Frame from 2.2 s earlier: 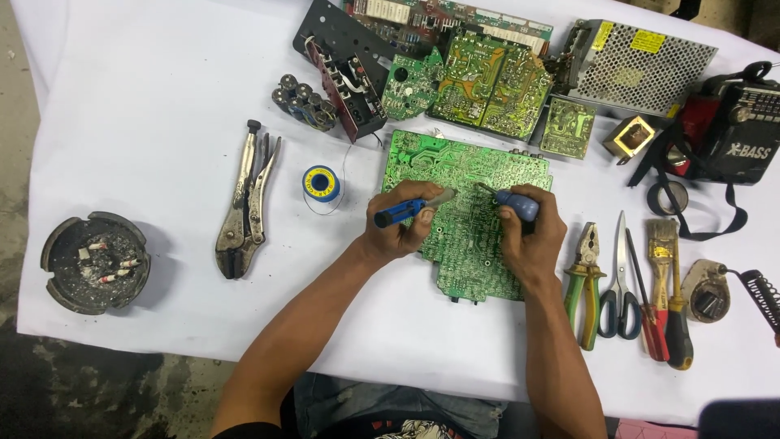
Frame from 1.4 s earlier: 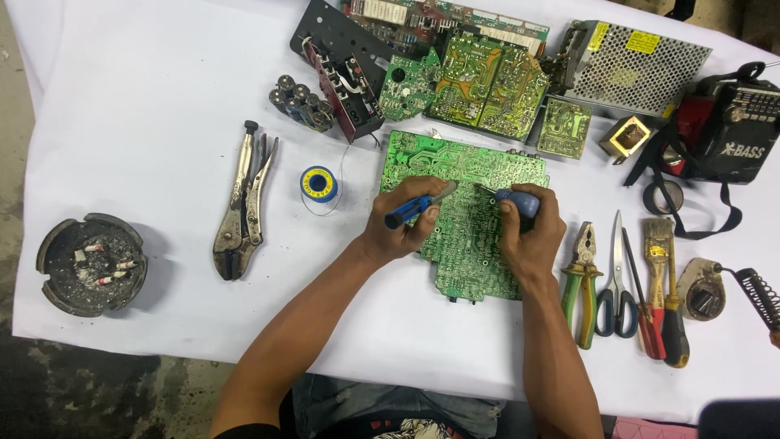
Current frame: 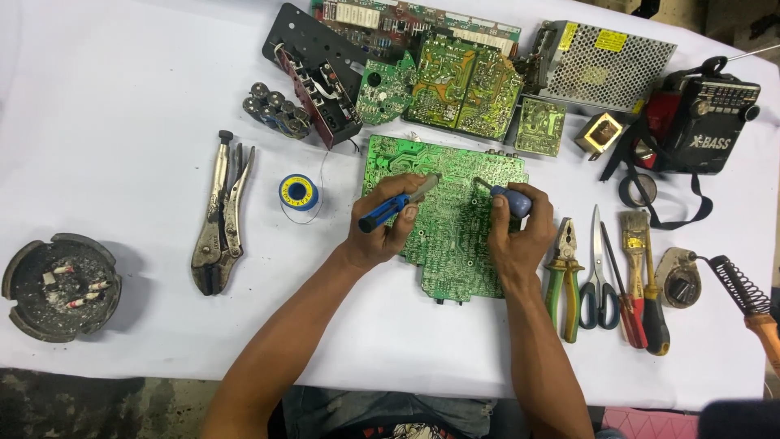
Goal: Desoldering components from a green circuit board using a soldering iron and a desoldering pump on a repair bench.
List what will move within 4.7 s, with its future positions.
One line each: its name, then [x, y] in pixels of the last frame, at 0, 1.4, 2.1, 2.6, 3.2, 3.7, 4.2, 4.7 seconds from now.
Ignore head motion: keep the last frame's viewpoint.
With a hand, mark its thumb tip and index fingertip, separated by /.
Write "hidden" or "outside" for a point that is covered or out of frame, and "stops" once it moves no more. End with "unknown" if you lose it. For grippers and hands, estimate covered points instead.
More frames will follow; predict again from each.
blue and black desoldering tool with grey tip: [397, 204] [392, 193] [390, 192] [392, 194] [390, 202] [376, 203] [384, 210] [380, 212]
soldering iron with grey-blue handle: [507, 196] [484, 196] [498, 206] [508, 208] [498, 200] [494, 201] stops
left hand: [411, 203]/[413, 188] [409, 195]/[413, 181] [407, 193]/[412, 179] [406, 195]/[411, 180] [409, 202]/[411, 192] [397, 199]/[396, 192] [401, 208]/[400, 200] [400, 210]/[398, 202]
right hand: [500, 198]/[513, 188] [471, 202]/[488, 188] [492, 204]/[499, 194] [506, 202]/[516, 194] [487, 198]/[498, 187] [484, 202]/[494, 191] [483, 206]/[487, 194] [489, 204]/[493, 195]

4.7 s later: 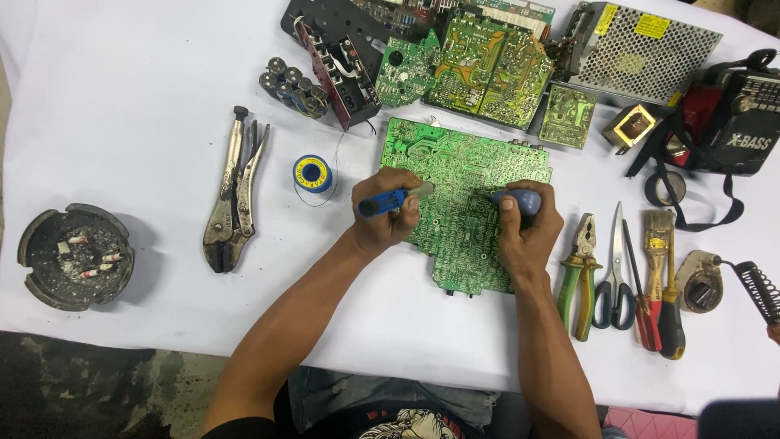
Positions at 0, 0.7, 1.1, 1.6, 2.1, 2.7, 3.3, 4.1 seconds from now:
soldering iron with grey-blue handle: [513, 199] [517, 202] [508, 203] [504, 197] [501, 200] [496, 205] [472, 210] [478, 206]
right hand: [509, 196]/[513, 187] [509, 197]/[513, 188] [501, 200]/[506, 190] [495, 202]/[505, 186] [491, 205]/[501, 189] [486, 209]/[495, 193] [463, 214]/[471, 200] [470, 209]/[479, 193]

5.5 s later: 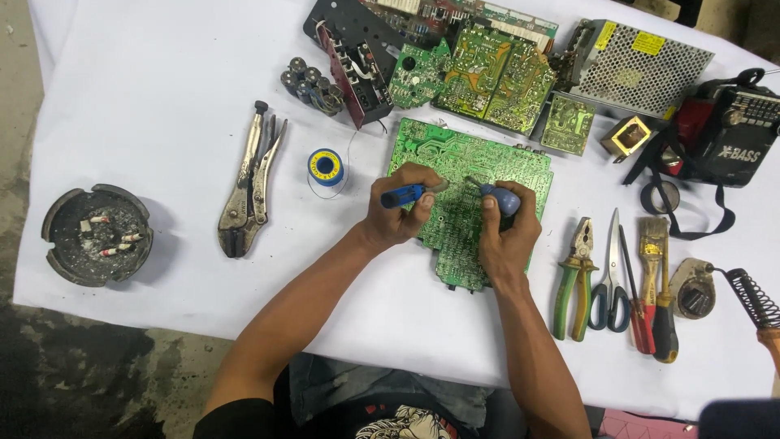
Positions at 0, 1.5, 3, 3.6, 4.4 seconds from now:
left hand: [430, 194]/[434, 185] [434, 195]/[435, 186] [426, 186]/[428, 180] [430, 191]/[429, 183] [440, 184]/[446, 171]
right hand: [494, 197]/[502, 187] [491, 196]/[498, 184] [475, 202]/[488, 189] [485, 197]/[494, 185] [495, 195]/[506, 183]

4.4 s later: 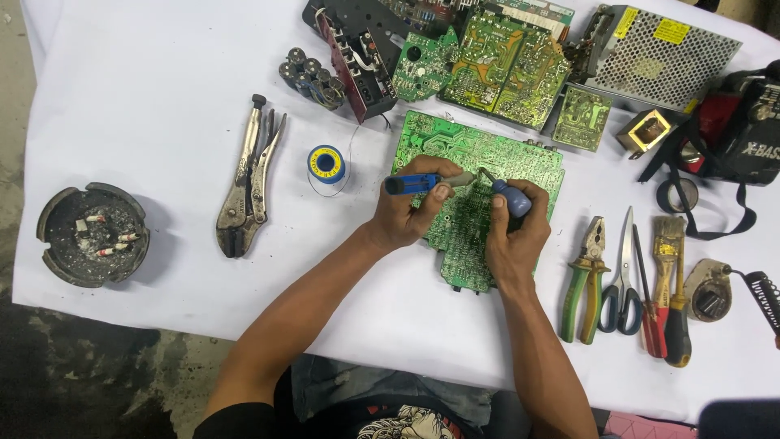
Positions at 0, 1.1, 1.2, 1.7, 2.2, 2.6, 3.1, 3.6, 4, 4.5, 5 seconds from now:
blue and black desoldering tool with grey tip: [427, 183] [432, 182] [433, 180] [437, 190] [438, 195] [439, 195] [435, 196] [437, 195] [427, 189] [429, 195] [430, 196]
soldering iron with grey-blue handle: [508, 194] [517, 200] [516, 201] [519, 197] [523, 203] [521, 204] [518, 207] [519, 205] [519, 202] [508, 204] [505, 201]
right hand: [503, 197]/[514, 184] [514, 200]/[519, 188] [513, 200]/[518, 190] [516, 197]/[523, 188] [519, 206]/[526, 193] [514, 206]/[524, 193] [509, 209]/[520, 196] [511, 209]/[521, 196] [512, 205]/[522, 192] [500, 209]/[511, 196] [497, 208]/[509, 194]

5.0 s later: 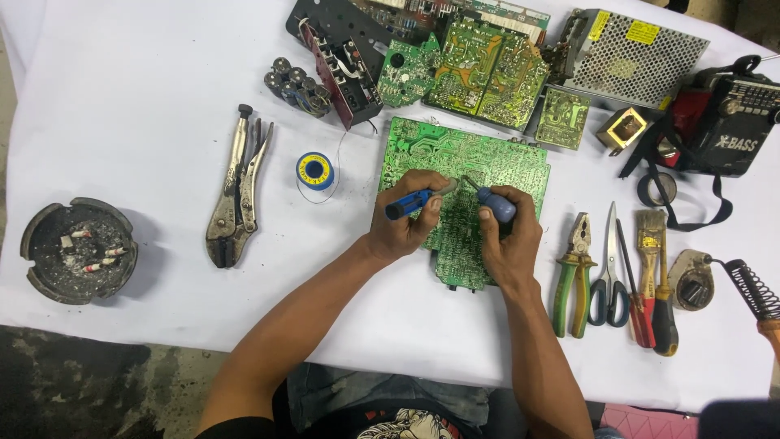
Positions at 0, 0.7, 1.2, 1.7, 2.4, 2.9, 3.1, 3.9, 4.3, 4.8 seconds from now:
soldering iron with grey-blue handle: [492, 201] [492, 205] [499, 202] [498, 206] [502, 204] [510, 201] [507, 202] [502, 209] [496, 209] [489, 207]
right hand: [484, 208]/[496, 194] [485, 212]/[495, 197] [491, 209]/[502, 195] [490, 208]/[502, 196] [500, 205]/[507, 194] [509, 202]/[516, 192] [506, 203]/[512, 195] [496, 210]/[506, 199] [491, 212]/[501, 199] [482, 212]/[494, 198]

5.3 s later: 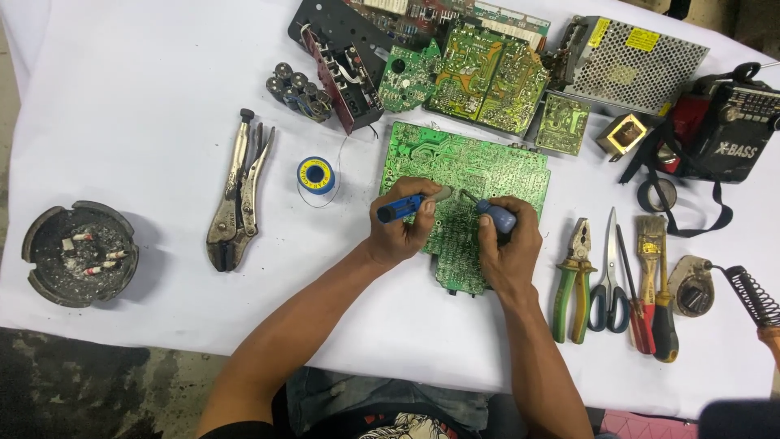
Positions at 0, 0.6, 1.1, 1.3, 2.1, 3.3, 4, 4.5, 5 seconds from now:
blue and black desoldering tool with grey tip: [413, 204] [413, 208] [414, 208] [415, 212] [425, 204] [428, 198] [427, 194] [425, 194] [423, 201]
soldering iron with grey-blue handle: [491, 212] [483, 213] [486, 218] [481, 211] [511, 203] [511, 204] [508, 201] [505, 208] [507, 210]
left hand: [430, 200]/[431, 193] [430, 203]/[431, 195] [428, 203]/[431, 196] [432, 209]/[432, 201] [443, 203]/[444, 191] [442, 201]/[445, 187] [441, 196]/[446, 183] [438, 194]/[443, 183] [442, 202]/[444, 191]
right hand: [485, 216]/[497, 204] [475, 220]/[488, 205] [477, 222]/[489, 206] [471, 218]/[485, 202] [499, 209]/[513, 195] [505, 204]/[514, 195] [499, 202]/[511, 192] [495, 208]/[508, 198] [498, 209]/[508, 199]

